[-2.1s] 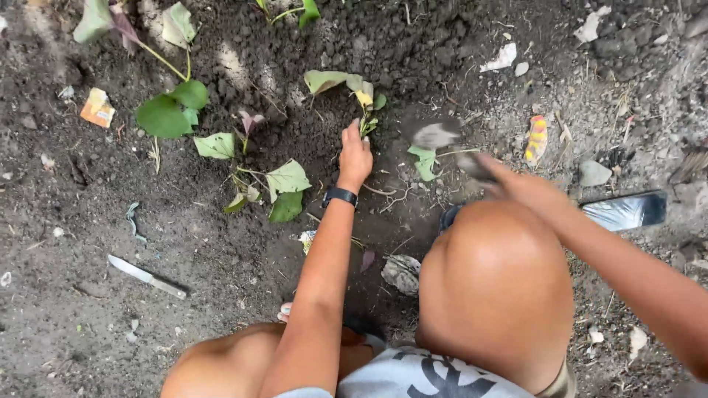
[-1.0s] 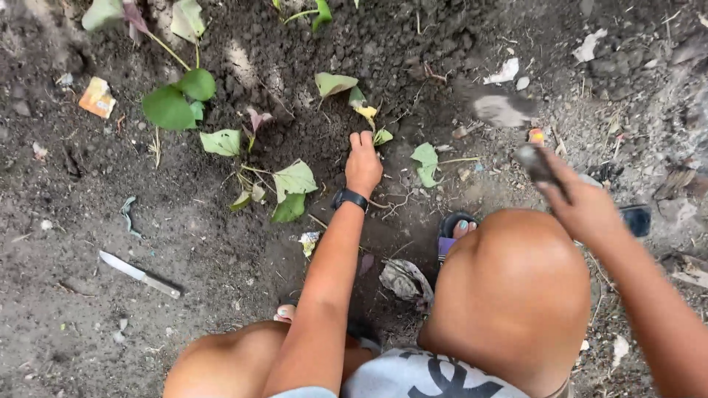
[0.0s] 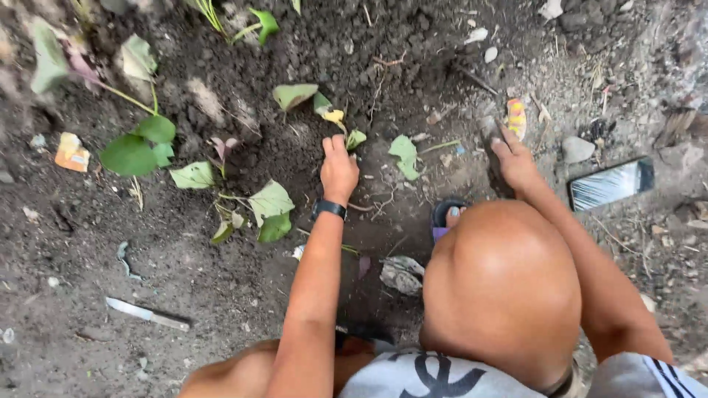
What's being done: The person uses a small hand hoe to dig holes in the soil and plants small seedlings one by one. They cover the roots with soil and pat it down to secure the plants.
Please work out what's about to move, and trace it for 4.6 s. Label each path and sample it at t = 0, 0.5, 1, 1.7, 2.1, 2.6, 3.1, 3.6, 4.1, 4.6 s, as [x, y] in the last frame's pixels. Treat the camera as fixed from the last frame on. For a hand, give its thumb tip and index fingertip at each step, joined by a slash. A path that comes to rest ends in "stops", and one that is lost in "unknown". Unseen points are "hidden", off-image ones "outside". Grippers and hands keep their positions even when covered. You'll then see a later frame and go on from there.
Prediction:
small metal hand trowel with dark handle: [487, 113] [480, 108] [475, 53] [482, 52] [495, 57] [471, 91] [453, 116] [442, 146] [463, 151] [414, 152]
right hand: [490, 140]/[498, 128] [483, 140]/[491, 119] [483, 65]/[470, 79] [479, 73]/[483, 70] [518, 101]/[525, 60] [466, 117]/[475, 102] [466, 157]/[472, 124] [463, 183]/[460, 148] [498, 191]/[490, 153] [424, 176]/[430, 155]

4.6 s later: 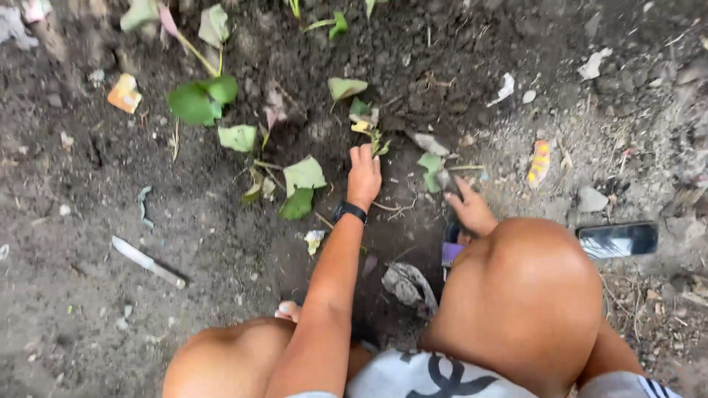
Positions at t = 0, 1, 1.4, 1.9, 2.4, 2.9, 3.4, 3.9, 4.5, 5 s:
small metal hand trowel with dark handle: [441, 169] [500, 144] [484, 144] [482, 145] [435, 157] [433, 174] [482, 148] [452, 158] [423, 119] [446, 96]
seedling with a small yellow leaf: [371, 133] [407, 169] [435, 153] [409, 245] [402, 179] [411, 187] [380, 159] [390, 176] [391, 146] [391, 152]
pale green lobed leaf with a stem: [430, 170] [430, 170] [433, 171] [411, 254] [417, 286] stops
left hand: [377, 158]/[374, 148] [384, 180]/[384, 172] [404, 170]/[432, 153] [399, 256]/[404, 240] [392, 193]/[389, 184] [400, 200]/[404, 190] [369, 176]/[373, 168] [375, 187]/[375, 184] [375, 171]/[373, 131] [380, 189]/[373, 138]
right hand: [446, 193]/[455, 176] [539, 184]/[535, 150] [499, 160]/[502, 144] [498, 165]/[503, 153] [450, 187]/[453, 164] [453, 202]/[453, 176] [514, 198]/[508, 157] [475, 185]/[472, 175] [452, 156]/[446, 122] [473, 136]/[481, 124]

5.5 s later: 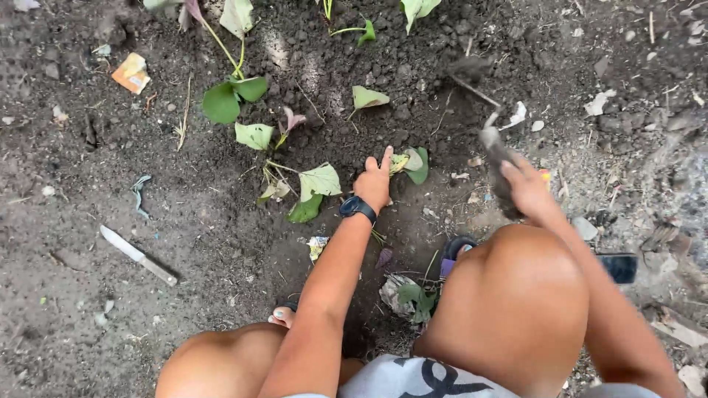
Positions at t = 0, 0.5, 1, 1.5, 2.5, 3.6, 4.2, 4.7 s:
small metal hand trowel with dark handle: [489, 122] [465, 125] [526, 120] [450, 133] [475, 129] [494, 125] [493, 92] [478, 123]
seedling with a small yellow leaf: [402, 164] [404, 160] [402, 164] [402, 158] [402, 161] [427, 170] [409, 177] [411, 177]
left hand: [387, 200]/[387, 149] [389, 199]/[389, 146] [384, 197]/[388, 148] [381, 189]/[388, 143] [385, 198]/[385, 144] [418, 176]/[417, 168] [405, 205]/[401, 173] [404, 197]/[404, 172]
right hand: [491, 165]/[499, 151] [478, 157]/[481, 131] [559, 173]/[559, 134] [455, 159]/[465, 152] [488, 150]/[485, 142] [518, 166]/[519, 138] [535, 122]/[536, 104] [490, 146]/[494, 136]

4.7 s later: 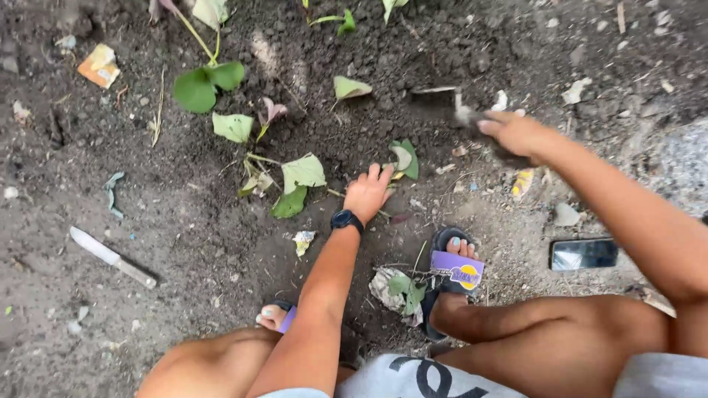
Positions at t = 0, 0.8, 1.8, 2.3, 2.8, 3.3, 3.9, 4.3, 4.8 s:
small metal hand trowel with dark handle: [460, 111] [438, 100] [446, 95] [445, 111] [467, 89] [448, 111] [441, 95] [438, 99] [469, 104]
seedling with a small yellow leaf: [396, 169] [435, 195] [445, 157] stops
left hand: [389, 191]/[389, 165] [429, 190]/[436, 190] [386, 158]/[394, 123] [387, 162]/[395, 125] [386, 162]/[394, 125] [386, 160]/[393, 124] [385, 160]/[393, 125] [386, 157]/[394, 122] [388, 162]/[394, 126]
right hand: [473, 133]/[477, 124] [461, 131]/[464, 115] [477, 116]/[473, 104] [462, 143]/[461, 116] [481, 125]/[487, 107] [460, 126]/[455, 135] [467, 114]/[463, 95] [451, 130]/[454, 111] [480, 134]/[484, 117]

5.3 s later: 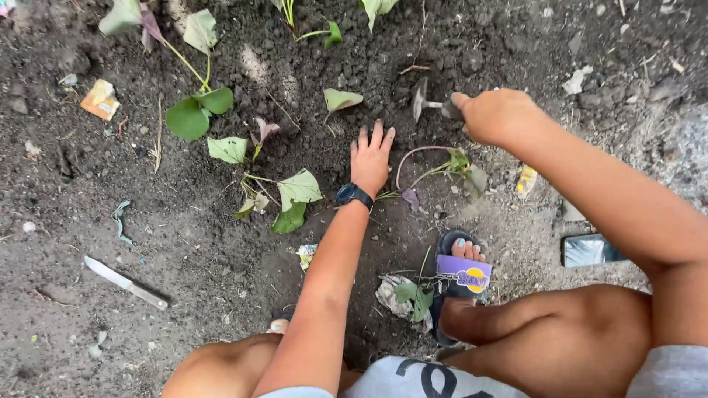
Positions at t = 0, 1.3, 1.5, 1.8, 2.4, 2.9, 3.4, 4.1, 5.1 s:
small metal hand trowel with dark handle: [435, 105] [432, 102] [431, 101] [425, 98] [425, 109] [422, 101] [414, 107] hidden [419, 101]
left hand: [385, 166]/[390, 129] [385, 176]/[393, 149] [387, 175]/[394, 149] [387, 173]/[394, 146] [387, 169]/[394, 144] [386, 172]/[391, 148] [387, 170]/[392, 145] [411, 199]/[419, 188] [461, 261]/[469, 248]
right hand: [470, 127]/[462, 99] [448, 129]/[452, 105] [447, 129]/[453, 104] [450, 123]/[447, 102] [447, 132]/[449, 107] [440, 135]/[445, 110] [434, 133]/[434, 108] unknown

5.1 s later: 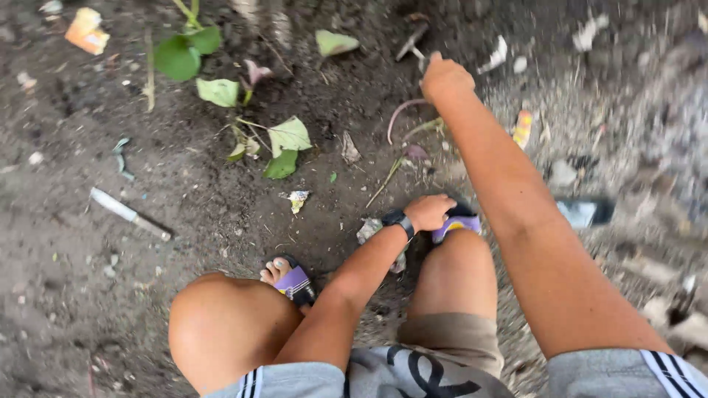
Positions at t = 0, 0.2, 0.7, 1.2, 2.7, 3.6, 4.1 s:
small metal hand trowel with dark handle: [417, 52] [416, 56] [411, 46] [416, 39] [444, 68] [439, 102] [447, 80]
seedling with a small yellow leaf: [426, 125] [426, 125] [426, 125] [426, 125] [426, 125] [430, 135] [384, 134]
left hand: [444, 217]/[453, 206] [431, 188]/[427, 181] [376, 190]/[365, 185] [391, 187]/[379, 179] [344, 198]/[330, 163] [403, 138]/[401, 139] [379, 149]/[371, 145]
right hand: [437, 85]/[436, 66] [426, 86]/[438, 67] [421, 69]/[434, 51] [421, 65]/[436, 50] [450, 105]/[454, 85] [445, 125]/[451, 103] [447, 97]/[455, 96]

